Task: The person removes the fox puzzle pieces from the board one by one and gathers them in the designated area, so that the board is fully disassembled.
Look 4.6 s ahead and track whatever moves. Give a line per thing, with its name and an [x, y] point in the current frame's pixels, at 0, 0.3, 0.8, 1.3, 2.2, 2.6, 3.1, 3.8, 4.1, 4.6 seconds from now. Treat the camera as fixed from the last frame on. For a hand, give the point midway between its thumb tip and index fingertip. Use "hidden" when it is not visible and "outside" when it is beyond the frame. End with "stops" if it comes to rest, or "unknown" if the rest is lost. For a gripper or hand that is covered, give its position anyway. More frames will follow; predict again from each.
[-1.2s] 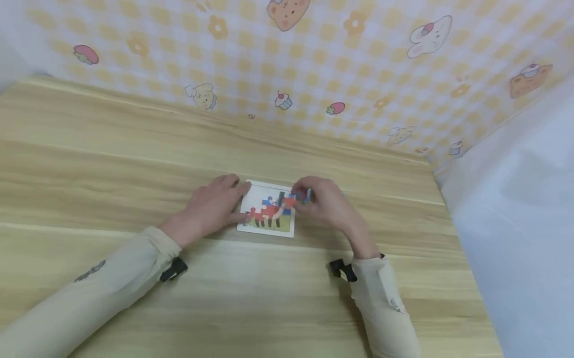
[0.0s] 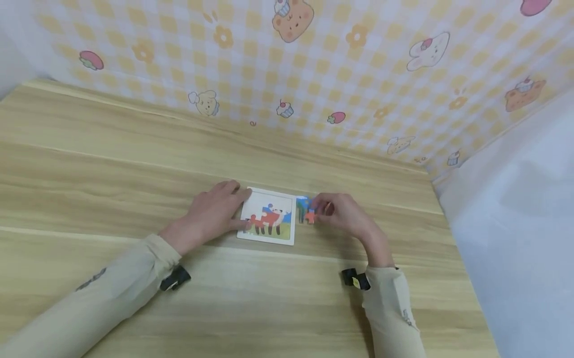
right hand: [311, 217] [310, 219] [309, 222] [309, 221] [309, 221] [308, 219] [285, 219] [267, 218] stops

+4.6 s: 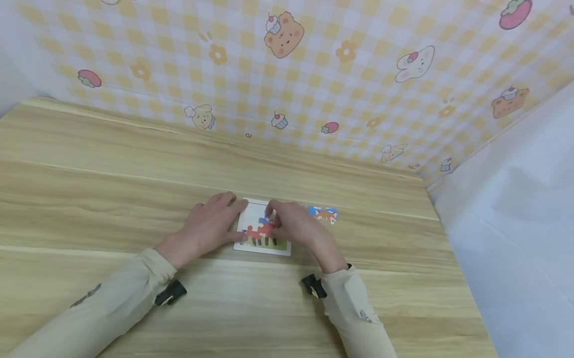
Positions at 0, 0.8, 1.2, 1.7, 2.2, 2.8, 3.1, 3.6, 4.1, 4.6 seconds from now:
puzzle piece with red fox body and blue sky: [265, 226] [264, 224] [264, 224] [273, 218] [322, 211] [326, 224] [325, 226] [323, 227] [323, 230] [321, 234]
right hand: [263, 227] [264, 224] [263, 225] [273, 219] [321, 212] [328, 228] [325, 230] [324, 230] [324, 231] [321, 236]

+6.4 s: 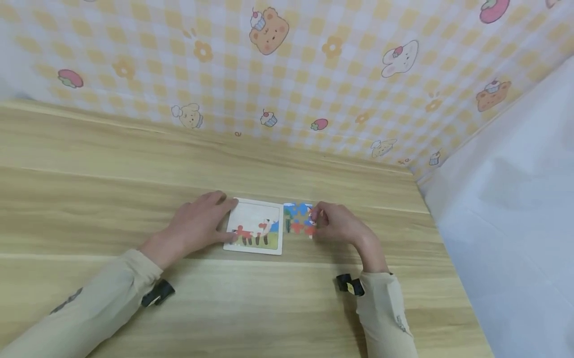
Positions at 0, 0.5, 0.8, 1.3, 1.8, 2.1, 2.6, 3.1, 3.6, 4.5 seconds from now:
right hand: [313, 228] [290, 229] [279, 229] stops

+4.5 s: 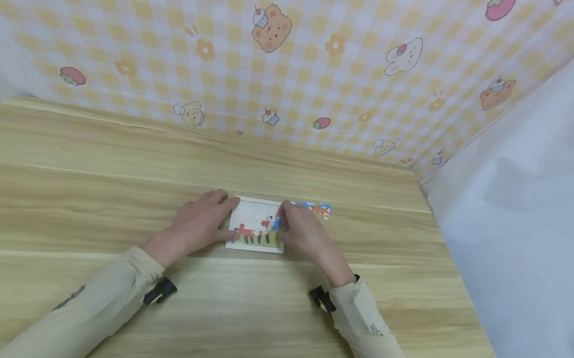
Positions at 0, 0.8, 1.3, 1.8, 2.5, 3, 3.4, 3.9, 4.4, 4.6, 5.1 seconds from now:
puzzle piece with white fox chest and blue edge: [273, 224] [273, 221] [276, 221] [280, 221] [296, 215] [319, 212] [334, 218] [334, 222] [331, 226] stops
right hand: [277, 227] [279, 225] [281, 225] [286, 223] [296, 219] [323, 216] [339, 223] [341, 225] [336, 230] stops

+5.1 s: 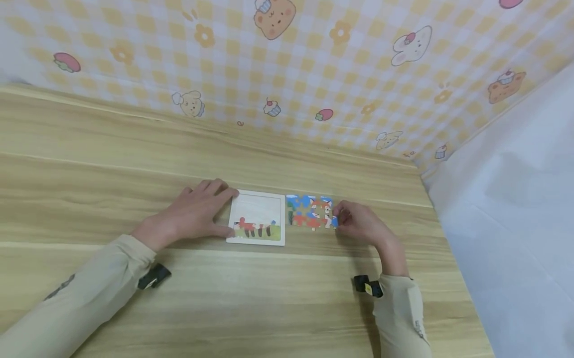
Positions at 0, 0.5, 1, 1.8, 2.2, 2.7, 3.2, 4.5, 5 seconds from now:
right hand: [335, 224] [334, 225] [332, 224] [330, 214] [288, 212] [245, 226] [246, 233] stops

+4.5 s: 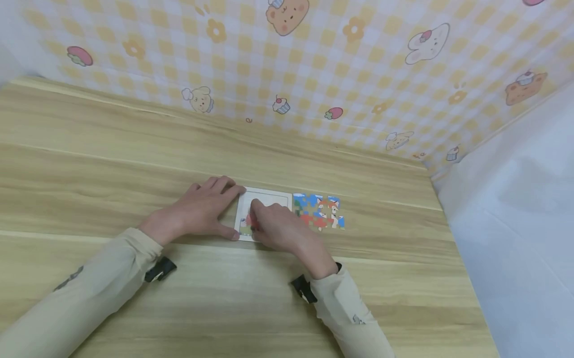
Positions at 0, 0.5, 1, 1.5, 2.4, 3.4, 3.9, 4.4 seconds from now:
corner puzzle piece with grass and red fur: [247, 226] [247, 226] [247, 226] [247, 226] [301, 213] [305, 236] stops
right hand: [249, 230] [249, 230] [249, 231] [249, 232] [301, 219] [306, 243] stops

